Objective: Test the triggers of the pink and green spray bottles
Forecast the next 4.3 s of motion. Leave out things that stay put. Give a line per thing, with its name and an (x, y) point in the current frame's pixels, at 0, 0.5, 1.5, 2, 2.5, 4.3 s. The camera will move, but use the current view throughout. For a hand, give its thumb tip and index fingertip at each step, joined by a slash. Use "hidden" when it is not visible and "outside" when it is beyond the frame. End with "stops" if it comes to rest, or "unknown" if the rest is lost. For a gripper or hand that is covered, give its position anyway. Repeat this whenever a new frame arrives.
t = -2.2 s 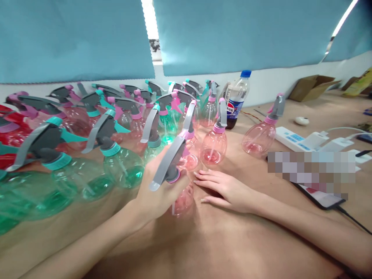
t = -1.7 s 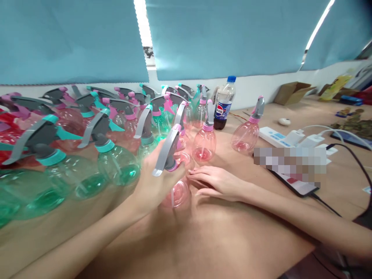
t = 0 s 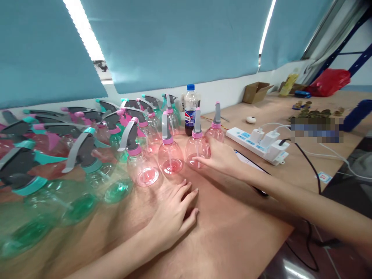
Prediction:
pink spray bottle with grey trigger head: (216, 133) (216, 133) (226, 128) (211, 178) (164, 214) hidden
left hand: (194, 210)/(198, 193) (196, 209)/(198, 192) (202, 201)/(206, 187) (202, 187)/(185, 153) (173, 185)/(167, 180) unknown
right hand: (197, 155)/(201, 141) (195, 155)/(199, 130) (219, 138)/(218, 130) unknown

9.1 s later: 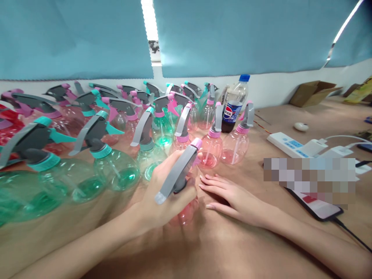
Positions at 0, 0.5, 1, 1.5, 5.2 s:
left hand: (189, 184)/(193, 175) (187, 181)/(188, 177) (186, 180)/(183, 180) (188, 181)/(188, 176) (188, 181)/(191, 175)

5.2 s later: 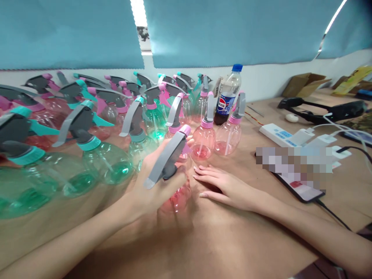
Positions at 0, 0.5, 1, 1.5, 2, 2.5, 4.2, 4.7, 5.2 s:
pink spray bottle with grey trigger head: (174, 187) (174, 188) (175, 189) (174, 189) (174, 189) (174, 188) (285, 132) (255, 128) (258, 128)
right hand: (202, 197)/(192, 178) (202, 197)/(193, 178) (202, 197)/(192, 179) (202, 197)/(192, 179) (202, 197)/(193, 179) (202, 197)/(192, 181) (274, 142)/(278, 124) (247, 137)/(249, 116) (250, 141)/(259, 112)

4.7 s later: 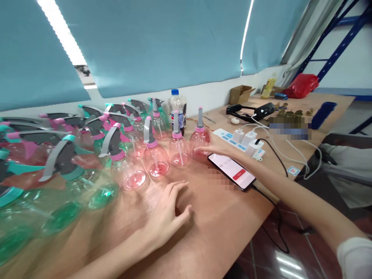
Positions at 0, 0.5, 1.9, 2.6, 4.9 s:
pink spray bottle with grey trigger head: (200, 140) (200, 140) hidden hidden (162, 175)
left hand: (187, 207)/(188, 187) (184, 210)/(187, 190) outside unknown
right hand: (195, 149)/(195, 131) (197, 153)/(200, 127) outside unknown

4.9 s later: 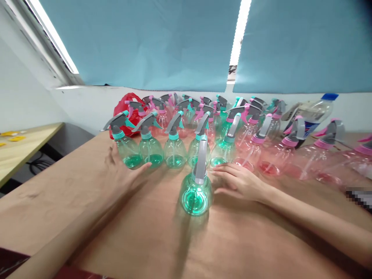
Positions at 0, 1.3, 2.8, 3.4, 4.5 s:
green spray bottle with grey trigger head: (196, 189) (196, 189) (196, 189) (203, 188) (234, 180)
right hand: (217, 192)/(208, 175) (208, 174)/(198, 170) (203, 175)/(190, 174) (215, 209)/(205, 170) (245, 193)/(235, 176)

